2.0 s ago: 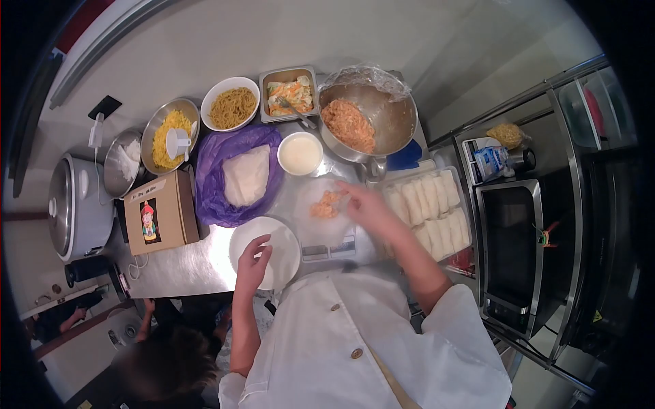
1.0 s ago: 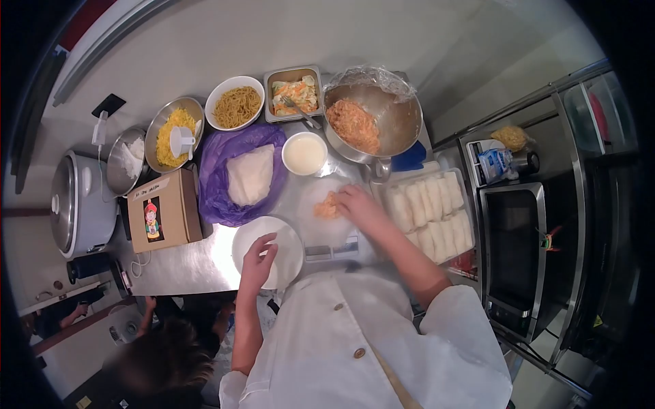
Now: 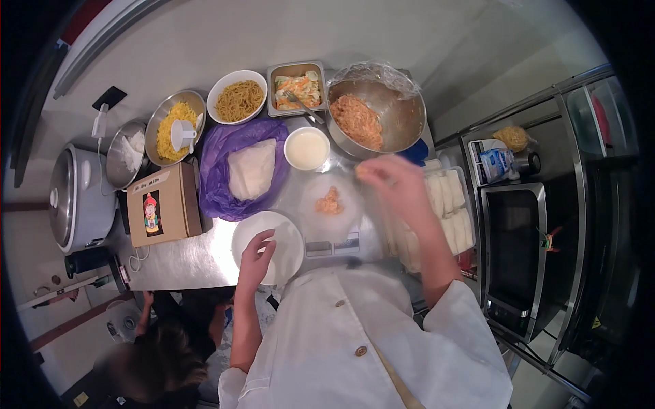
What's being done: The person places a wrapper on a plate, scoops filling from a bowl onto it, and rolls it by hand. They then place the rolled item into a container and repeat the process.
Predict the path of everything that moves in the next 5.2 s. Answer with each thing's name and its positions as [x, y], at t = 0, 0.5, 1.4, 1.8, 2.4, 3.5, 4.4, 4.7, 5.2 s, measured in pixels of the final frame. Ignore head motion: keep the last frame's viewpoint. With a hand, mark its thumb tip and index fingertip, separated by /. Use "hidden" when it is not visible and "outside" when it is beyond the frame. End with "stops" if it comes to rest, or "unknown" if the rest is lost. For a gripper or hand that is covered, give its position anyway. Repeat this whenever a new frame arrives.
thin white spring roll wrapper: [327, 206] [327, 206] [324, 207] [313, 219] [260, 247] [263, 247] [262, 246] [261, 239] [262, 236]
small mound of orange filling: [330, 202] [330, 202] [329, 208] [318, 217] [263, 251] [266, 250] [266, 248] hidden hidden
left hand: [275, 244]/[273, 232] [286, 221]/[284, 210] [304, 202]/[295, 204] [296, 221]/[286, 215] [260, 257]/[254, 248] [255, 252]/[246, 252] [264, 267]/[260, 263] [259, 254]/[248, 246] [251, 245]/[246, 239]
right hand: [366, 178]/[365, 166] [369, 160]/[368, 144] [332, 220]/[332, 193] [323, 227]/[317, 210] [277, 255]/[265, 244] [276, 247]/[270, 245] [280, 265]/[278, 257] [270, 244]/[271, 238] [272, 262]/[259, 250]

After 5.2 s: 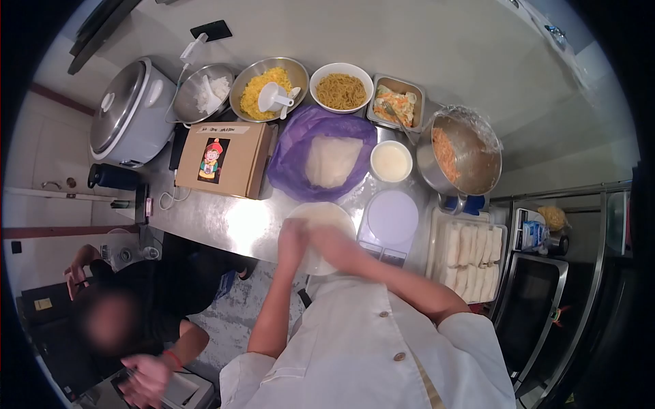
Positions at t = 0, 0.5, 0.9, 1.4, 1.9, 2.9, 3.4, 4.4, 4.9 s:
thin white spring roll wrapper: [319, 225] [317, 226] [320, 229] [314, 230] [314, 228] [323, 238] [321, 238] [328, 238] [328, 240]
left hand: [307, 229]/[304, 221] [324, 251]/[321, 231] [334, 249]/[332, 229] [296, 252]/[292, 235] [299, 248]/[298, 239] [313, 244]/[314, 240] [320, 254]/[314, 239] [339, 250]/[315, 224] [337, 245]/[308, 223]
right hand: [319, 252]/[312, 236] [334, 238]/[329, 224] [348, 249]/[345, 240] [331, 257]/[320, 236] [331, 251]/[320, 235] [336, 245]/[331, 241] [337, 256]/[324, 242] [351, 196]/[348, 194] [329, 230]/[321, 229]

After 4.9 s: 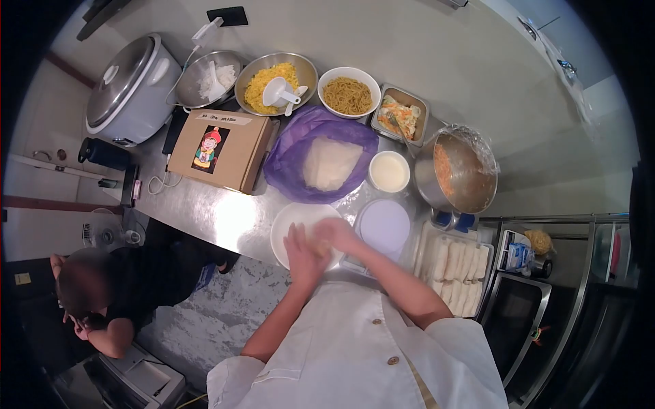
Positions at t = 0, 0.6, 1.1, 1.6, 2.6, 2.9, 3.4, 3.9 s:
thin white spring roll wrapper: [319, 243] [316, 243] [317, 243] [316, 245] [313, 243] [311, 243] [315, 232] [310, 226]
left hand: [328, 250]/[302, 225] [329, 251]/[289, 225] [328, 249]/[292, 225] [325, 256]/[317, 241] [295, 252]/[302, 240] [293, 251]/[300, 239] [302, 227]/[303, 218] [299, 231]/[306, 218]
right hand: [321, 233]/[313, 231] [304, 217]/[298, 208] [328, 235]/[322, 226] [333, 243]/[332, 243] [323, 264]/[320, 246] [326, 258]/[323, 247] [332, 239]/[332, 231] [324, 247]/[319, 227]

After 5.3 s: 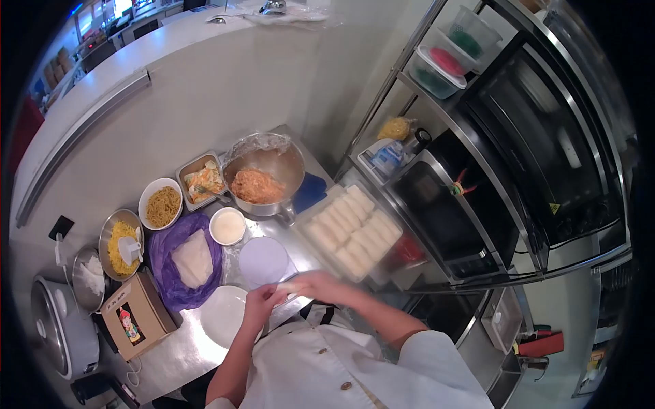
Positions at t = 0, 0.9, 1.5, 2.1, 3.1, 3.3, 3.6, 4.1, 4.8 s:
thin white spring roll wrapper: [288, 293] [344, 220] hidden hidden hidden hidden hidden hidden hidden
thin white spring roll wrapper: [192, 258] [192, 258] [192, 258] [192, 258] [175, 264] [147, 274] [211, 278] [259, 261] [263, 262]
left hand: [283, 293]/[283, 289] [346, 237]/[346, 223] [346, 239]/[337, 218] [341, 241]/[330, 221] [156, 262]/[159, 263] [129, 282]/[131, 264] [177, 280]/[188, 259] [232, 273]/[221, 260] [236, 276]/[229, 262]
right hand: [298, 292]/[291, 285] [345, 220]/[342, 206] [347, 220]/[340, 208] [349, 219]/[343, 209] [339, 242]/[334, 237] [318, 246]/[313, 240] [261, 273]/[249, 258] [281, 250]/[280, 233] [287, 250]/[284, 235]

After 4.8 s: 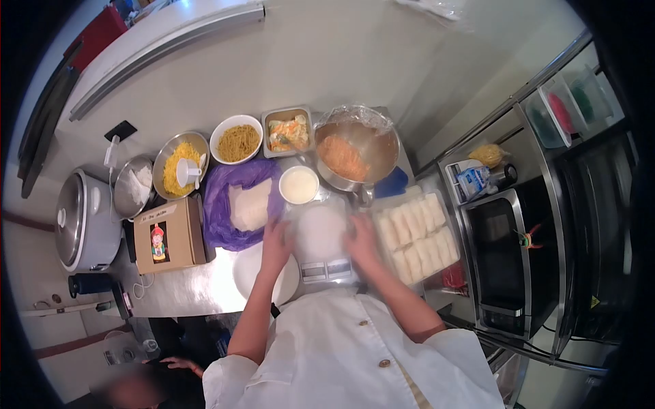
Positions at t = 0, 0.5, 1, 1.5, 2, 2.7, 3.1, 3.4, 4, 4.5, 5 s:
thin white spring roll wrapper: [320, 233] [305, 234] stops
left hand: [289, 237]/[288, 221] [287, 239]/[287, 232] [345, 186]/[342, 170] [344, 185]/[343, 175] [344, 184]/[342, 179] [342, 188]/[341, 179] [346, 192]/[344, 186] [349, 188]/[346, 183] [351, 187]/[346, 174] [272, 262]/[271, 253] [255, 277]/[253, 269]
right hand: [350, 231]/[353, 215] [359, 162]/[363, 151] [340, 185]/[350, 176] [339, 186]/[352, 181] [342, 187]/[352, 190] [341, 183]/[353, 175] [341, 180]/[350, 176] [363, 184]/[366, 175] [366, 166]/[364, 169] [362, 151]/[358, 142] [362, 136]/[354, 147]

